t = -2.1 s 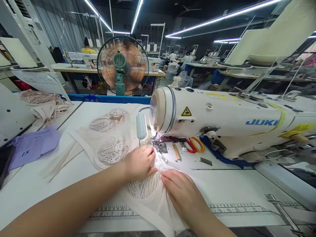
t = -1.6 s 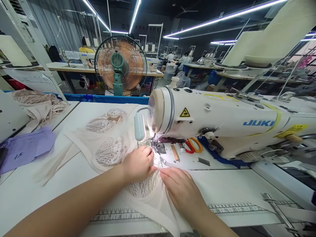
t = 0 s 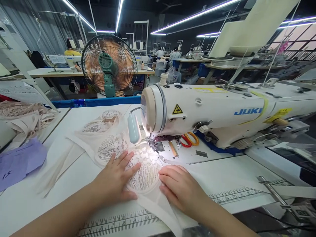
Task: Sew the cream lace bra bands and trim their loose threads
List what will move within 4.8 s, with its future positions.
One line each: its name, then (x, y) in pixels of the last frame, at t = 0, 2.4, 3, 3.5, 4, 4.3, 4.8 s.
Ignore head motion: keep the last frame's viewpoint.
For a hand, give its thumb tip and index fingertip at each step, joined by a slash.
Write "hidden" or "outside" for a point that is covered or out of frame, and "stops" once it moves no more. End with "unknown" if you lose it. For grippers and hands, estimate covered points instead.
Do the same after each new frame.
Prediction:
cream lace bra: (127, 165) (119, 155) (124, 145) (121, 140) (119, 138) (119, 144) (128, 143)
cream lace bra: (101, 123) (101, 123) (85, 136) (71, 151) (53, 181) (58, 169) (58, 169)
right hand: (163, 182)/(158, 182) (149, 175)/(149, 165) (153, 170)/(153, 173) (97, 149)/(99, 142) (93, 149)/(98, 141) (136, 181)/(137, 182) (163, 217)/(161, 199)

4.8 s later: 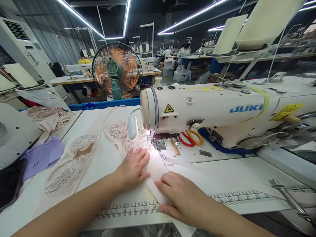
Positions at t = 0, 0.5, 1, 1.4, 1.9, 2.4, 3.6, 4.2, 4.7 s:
cream lace bra: (131, 142) (137, 143) (139, 140) (139, 139) (140, 138) (141, 137) (139, 138) (140, 134) (140, 134)
left hand: (148, 173)/(150, 156) (141, 156)/(150, 155) (142, 156)/(151, 154) (141, 154)/(149, 152) (142, 150)/(147, 146) (143, 147)/(148, 145) (163, 204)/(167, 184) (157, 196)/(154, 188) (155, 196)/(162, 182)
right hand: (160, 210)/(159, 194) (169, 169)/(157, 157) (168, 167)/(155, 152) (162, 164)/(156, 153) (165, 163)/(164, 167) (168, 163)/(175, 169) (179, 171)/(173, 173) (179, 177)/(166, 175) (181, 183)/(166, 181)

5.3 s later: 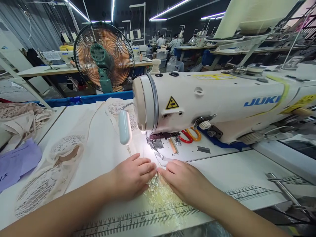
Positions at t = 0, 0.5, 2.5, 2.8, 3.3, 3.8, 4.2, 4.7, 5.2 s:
cream lace bra: (129, 128) (127, 122) (119, 119) (118, 118) (109, 125) (121, 224) outside outside outside
red and orange scissors: (189, 136) (189, 136) hidden hidden hidden outside outside outside outside
left hand: (148, 186)/(158, 174) (144, 166)/(153, 161) (134, 140)/(136, 143) (133, 139)/(136, 143) (116, 169)/(121, 172) unknown
right hand: (168, 176)/(163, 176) (164, 171)/(155, 159) unknown

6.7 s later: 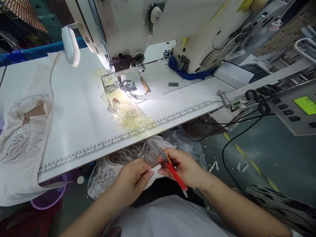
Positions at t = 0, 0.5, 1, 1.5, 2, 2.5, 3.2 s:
red and orange scissors: (171, 168) (179, 168) (174, 174) (174, 174) (182, 157) (166, 163) (168, 166)
left hand: (152, 169)/(153, 178) (146, 163)/(143, 174) (146, 160)/(140, 170) (145, 159)/(142, 169) (141, 167)/(148, 168) (146, 169)/(147, 166) (143, 170)/(148, 172)
right hand: (158, 172)/(165, 167) (176, 183)/(176, 172) (171, 187)/(175, 176) (164, 191)/(175, 174) (165, 166)/(164, 147) (153, 165)/(156, 164) (156, 167)/(162, 167)

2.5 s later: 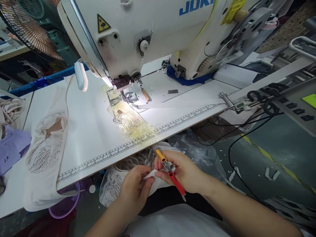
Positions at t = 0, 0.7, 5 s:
cream lace bra: (138, 172) (138, 173) (145, 176)
red and orange scissors: (170, 171) (172, 174) (194, 170)
left hand: (151, 177)/(152, 173) (148, 178)/(153, 180) unknown
right hand: (157, 173)/(160, 171) (160, 175)/(165, 175) (170, 173)/(171, 164)

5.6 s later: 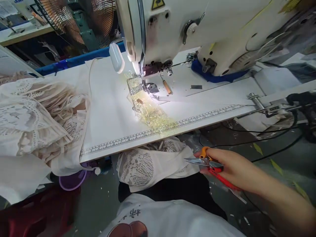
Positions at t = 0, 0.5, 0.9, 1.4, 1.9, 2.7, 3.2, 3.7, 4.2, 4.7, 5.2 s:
red and orange scissors: (193, 159) (178, 159) (195, 157) (170, 166) (208, 155) (226, 158) (232, 157) (235, 164) (192, 173) (177, 173) (187, 178)

